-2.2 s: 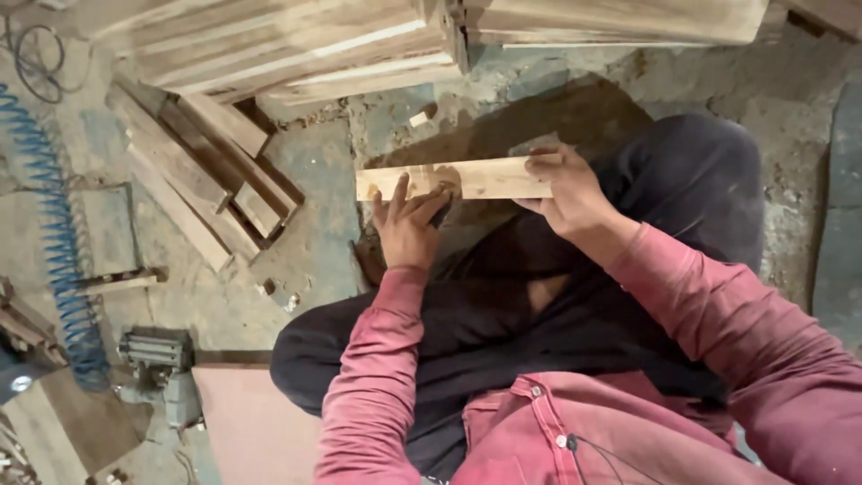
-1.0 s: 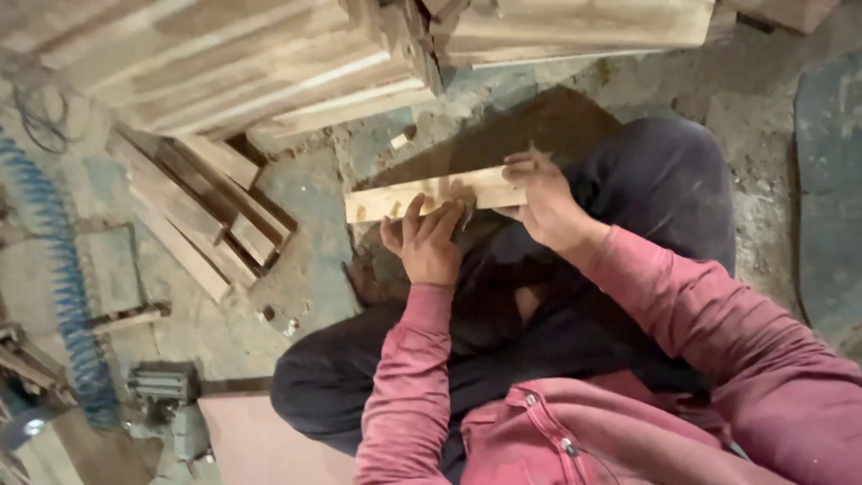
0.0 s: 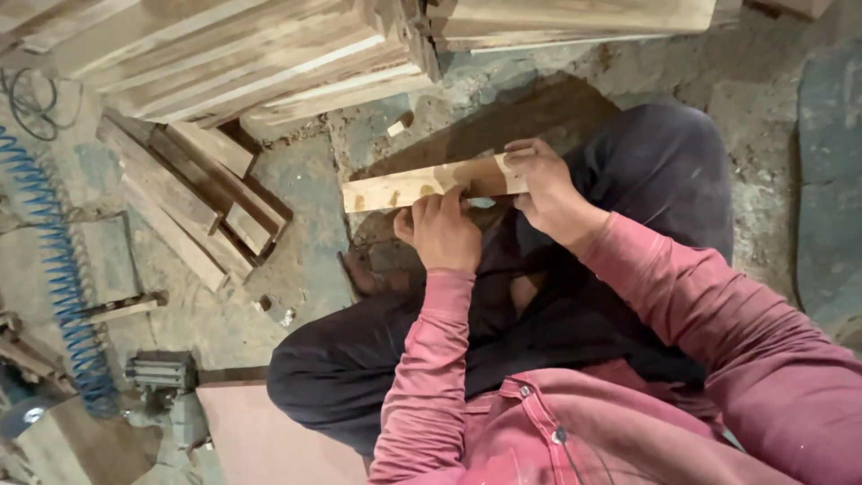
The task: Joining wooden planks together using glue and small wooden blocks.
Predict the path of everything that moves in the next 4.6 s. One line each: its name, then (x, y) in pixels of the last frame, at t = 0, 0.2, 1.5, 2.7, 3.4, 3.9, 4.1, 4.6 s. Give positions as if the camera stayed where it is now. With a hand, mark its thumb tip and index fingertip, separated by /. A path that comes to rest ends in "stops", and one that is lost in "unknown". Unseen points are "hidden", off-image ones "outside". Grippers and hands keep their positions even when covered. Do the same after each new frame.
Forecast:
light wooden plank with filler spots: (436, 185) (437, 184) (428, 187) (430, 189) (427, 198) stops
small metal putty scraper: (458, 202) (467, 208) (498, 185) (485, 200) (395, 206) (415, 205) (433, 207) (373, 226)
left hand: (459, 201)/(460, 188) (464, 209)/(461, 191) (490, 190)/(491, 169) (465, 213)/(488, 191) (395, 209)/(389, 200) (410, 207)/(402, 209) (431, 209)/(430, 208) (381, 239)/(381, 229)
right hand: (511, 160)/(508, 148) (513, 152)/(509, 144) (544, 120)/(485, 151) (540, 123)/(495, 148) (505, 161)/(496, 160) (501, 173)/(504, 162) (505, 172)/(505, 160) (503, 165)/(495, 163)

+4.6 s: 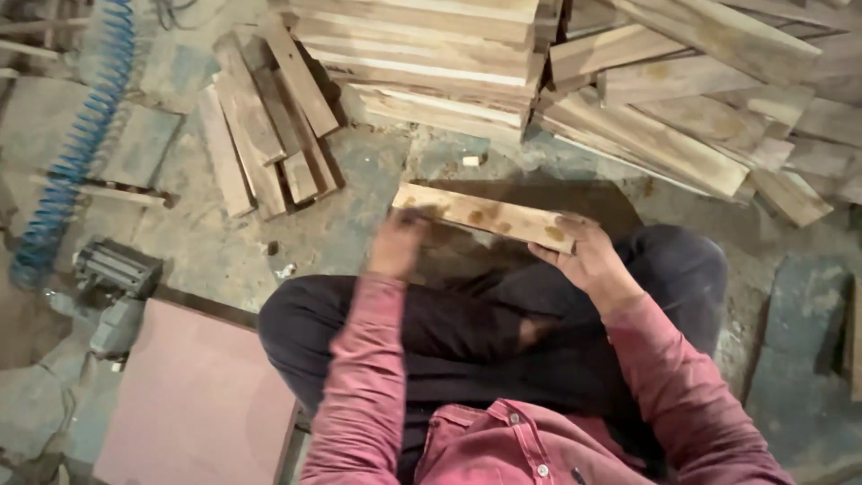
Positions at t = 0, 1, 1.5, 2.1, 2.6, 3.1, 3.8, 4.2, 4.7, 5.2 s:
light wooden plank with filler spots: (483, 216) (500, 204) (495, 211) (498, 205) (496, 206) (495, 214) (488, 219) (688, 175) hidden hidden
small metal putty scraper: (419, 216) (405, 216) (450, 202) (473, 209) (463, 204) (468, 215) (441, 216) (376, 211) (376, 195) (393, 202)
left hand: (422, 230)/(424, 221) (405, 222)/(405, 214) (448, 205)/(453, 196) (481, 231)/(488, 220) (457, 205)/(456, 195) (466, 214)/(469, 212) (438, 220)/(440, 212) (373, 201)/(376, 196) (372, 204)/(375, 203) (391, 209)/(391, 199)
right hand: (565, 218)/(558, 213) (564, 231)/(546, 217) (573, 233)/(555, 210) (572, 226)/(557, 200) (568, 225)/(563, 207) (567, 226)/(559, 212) (551, 257)/(540, 246) (720, 287)/(723, 242) (612, 18)/outside (534, 183)/(545, 142)

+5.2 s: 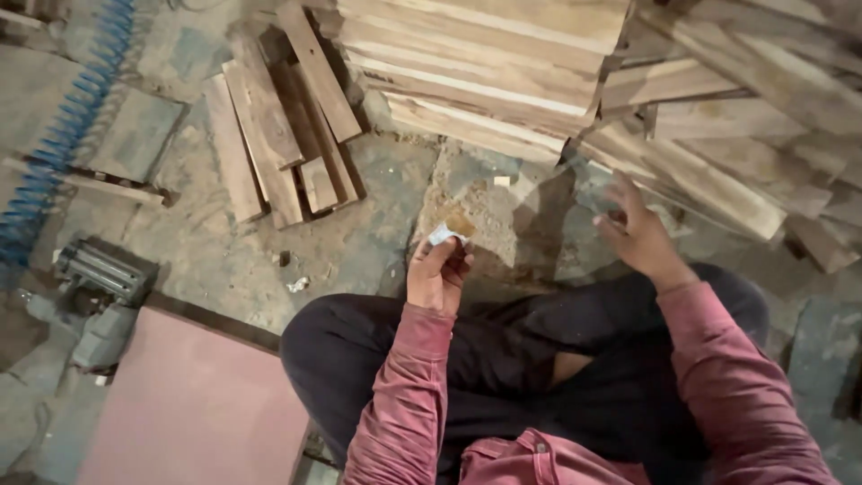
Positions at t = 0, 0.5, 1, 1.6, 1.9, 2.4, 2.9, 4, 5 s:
small metal putty scraper: (451, 232) (385, 139) (404, 110) (407, 127) (403, 155) (387, 106) (395, 111) (395, 121) (415, 192)
left hand: (450, 240)/(449, 228) (382, 135)/(384, 130) (406, 126)/(411, 107) (397, 148)/(415, 132) (394, 159)/(410, 152) (377, 122)/(389, 106) (385, 126)/(394, 114) (387, 127)/(400, 116) (399, 197)/(404, 177)
right hand: (599, 219)/(612, 177) (599, 193)/(606, 169) (590, 194)/(593, 178) (593, 198)/(589, 181) (589, 200)/(586, 185) (590, 198)/(588, 189) (598, 191)/(587, 183) (595, 197)/(588, 186) (602, 220)/(611, 187)

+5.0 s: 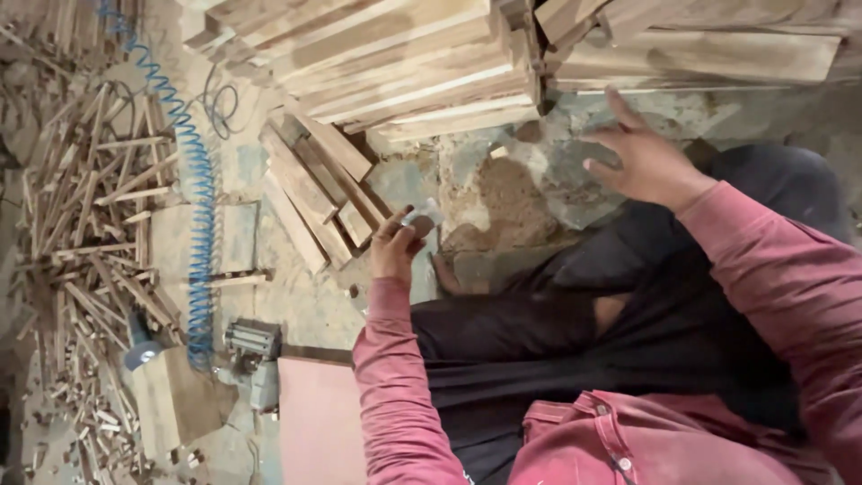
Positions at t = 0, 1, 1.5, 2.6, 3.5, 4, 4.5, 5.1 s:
small metal putty scraper: (423, 218) (473, 213) (503, 210) hidden hidden hidden hidden hidden
white and orange putty pouch: hidden outside outside (475, 226) (520, 224) (573, 202) (563, 221) (543, 260)
left hand: (411, 229)/(410, 209) (500, 257)/(500, 241) (502, 215)/(501, 200) (436, 229)/(462, 191) unknown
right hand: (588, 170)/(584, 133) outside outside (575, 202)/(548, 188) (570, 240)/(576, 212) (654, 179)/(619, 182) (604, 211)/(606, 205) (575, 254)/(578, 238)

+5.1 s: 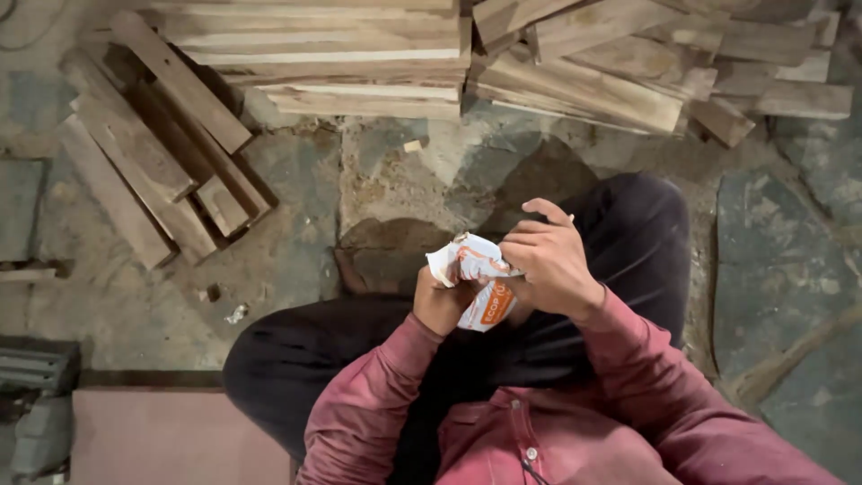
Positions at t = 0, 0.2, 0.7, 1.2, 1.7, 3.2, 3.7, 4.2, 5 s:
white and orange putty pouch: (478, 279) (481, 283) (485, 278) (458, 315) (499, 276) (455, 279) (481, 282) stops
left hand: (483, 278)/(486, 262) (484, 278)/(484, 258) (480, 277)/(481, 264) (515, 280)/(517, 261) (488, 271)/(484, 249) unknown
right hand: (499, 276)/(505, 261) (499, 280)/(504, 259) (494, 280)/(502, 256) (466, 326)/(469, 314) (522, 259)/(516, 247) (475, 280)/(477, 270) (488, 267)/(491, 255) (492, 269)/(491, 250) (495, 270)/(494, 258)

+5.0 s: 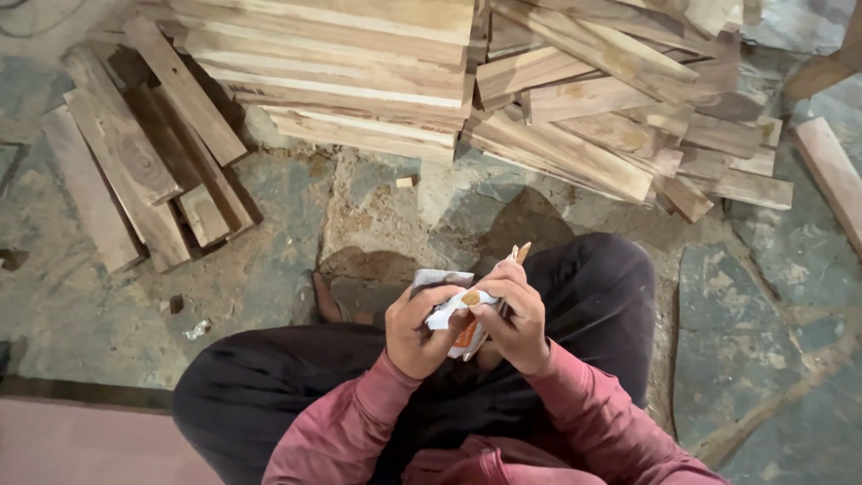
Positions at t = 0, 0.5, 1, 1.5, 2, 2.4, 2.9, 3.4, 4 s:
small metal putty scraper: (440, 282) (442, 280) (394, 262) (424, 272) (431, 275) (435, 277) (446, 286) (410, 271) (407, 256)
white and orange putty pouch: (466, 319) (466, 318) (467, 309) (473, 313) (475, 315) (474, 317) (474, 320) (562, 304) (721, 324)
left hand: (464, 308)/(458, 287) (464, 305)/(458, 289) (408, 279)/(411, 257) (436, 286)/(397, 236) (442, 289)/(404, 239) (442, 288)/(412, 242) (443, 296)/(443, 257) (407, 280)/(403, 243) (401, 266)/(396, 233)
right hand: (475, 304)/(477, 292) (473, 301)/(477, 292) (478, 286)/(480, 276) (475, 286)/(480, 274) (470, 287)/(473, 280) (471, 289)/(471, 282) (471, 296)/(471, 289) (638, 287)/(631, 285) (761, 279)/(762, 285)

